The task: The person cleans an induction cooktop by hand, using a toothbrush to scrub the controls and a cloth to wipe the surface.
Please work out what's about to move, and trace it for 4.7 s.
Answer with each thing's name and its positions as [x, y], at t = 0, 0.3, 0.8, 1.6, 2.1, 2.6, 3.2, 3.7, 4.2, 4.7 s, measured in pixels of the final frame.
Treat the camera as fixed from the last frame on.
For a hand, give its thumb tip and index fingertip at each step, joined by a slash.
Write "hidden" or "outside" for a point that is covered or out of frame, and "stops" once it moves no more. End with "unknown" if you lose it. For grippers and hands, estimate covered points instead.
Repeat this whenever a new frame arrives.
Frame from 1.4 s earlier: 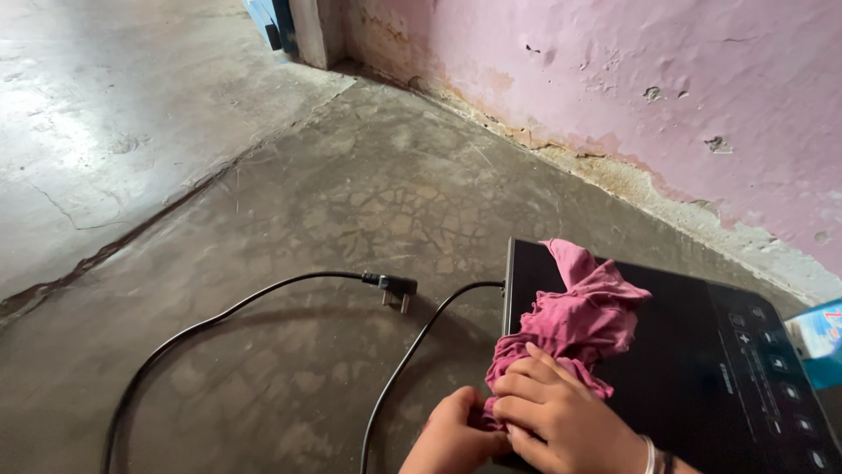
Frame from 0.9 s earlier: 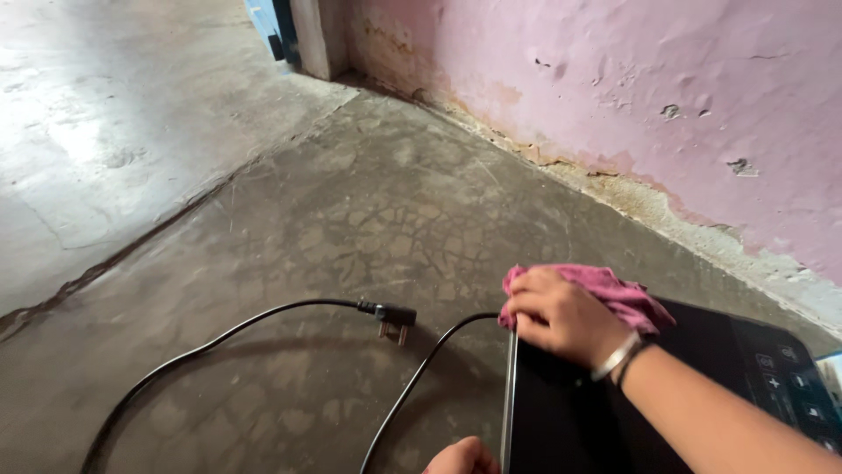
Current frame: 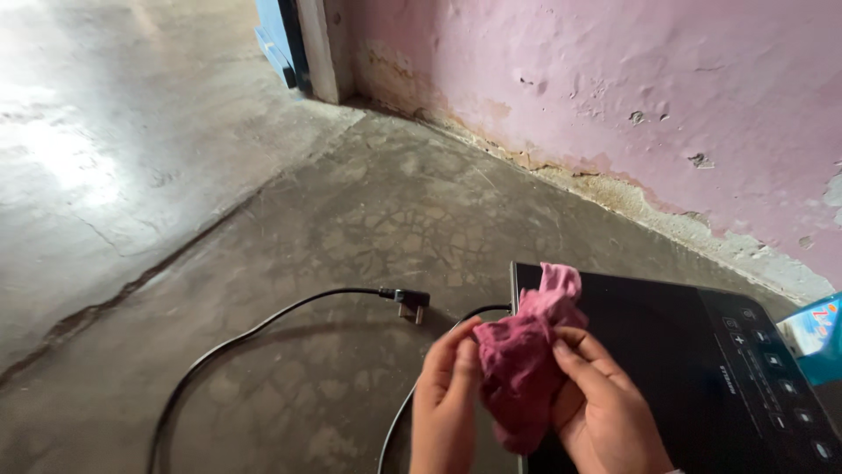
pink cloth: [526, 358] [513, 415] [446, 423] [464, 446] [449, 454] [497, 385] [461, 428] [468, 417] [472, 344] [475, 377]
left hand: [473, 349]/[482, 326] [488, 377]/[494, 371] [511, 361]/[518, 379] [524, 462]/[517, 459] [519, 424]/[514, 427] [510, 310]/[502, 310] [517, 419]/[509, 411] [547, 376]/[527, 342] [551, 286]/[526, 262] [571, 401]/[544, 347]
right hand: [569, 349]/[551, 333] [568, 367]/[542, 351] [563, 362]/[573, 346] [570, 372]/[574, 350] [564, 375]/[569, 360] [553, 372]/[559, 356] [556, 377]/[564, 363] [564, 370]/[563, 359] [568, 368]/[559, 361] [619, 359]/[594, 335]

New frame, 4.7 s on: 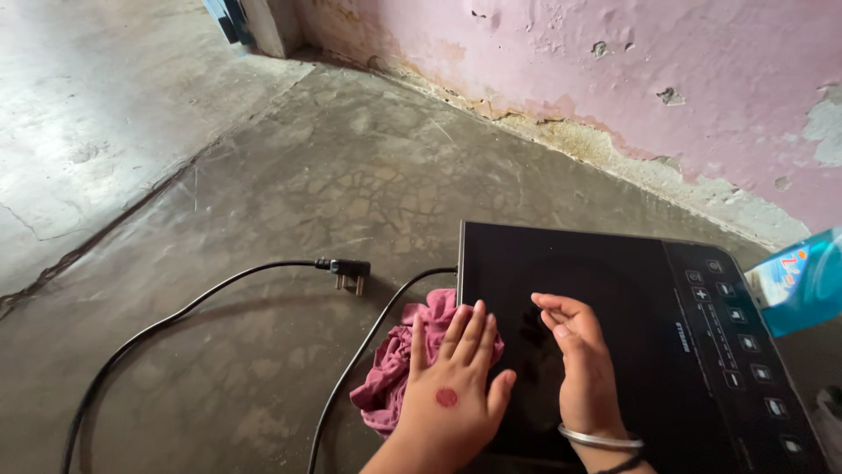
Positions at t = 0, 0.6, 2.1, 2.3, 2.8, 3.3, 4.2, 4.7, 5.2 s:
pink cloth: [408, 355] [410, 375] [566, 248] [574, 245] [570, 301] [667, 295] [568, 288] [569, 293] [581, 289]
black induction cooktop: [621, 345] [621, 345] [624, 339] [624, 341] [650, 361] [639, 357] [663, 354] [662, 352] [659, 359]
left hand: [511, 376]/[486, 318] [492, 367]/[491, 341] [472, 367]/[462, 361] [478, 377]/[465, 370] [485, 383]/[475, 384] [483, 363]/[481, 378] [486, 345]/[471, 313] [490, 351]/[477, 327] [488, 351]/[475, 338]
right hand: [564, 329]/[541, 302] [543, 342]/[527, 320] [474, 264]/[463, 237] [474, 243]/[470, 219] [475, 327]/[464, 290] [578, 278]/[575, 247] [462, 313]/[459, 305] [461, 310]/[461, 302] [478, 291]/[474, 288]

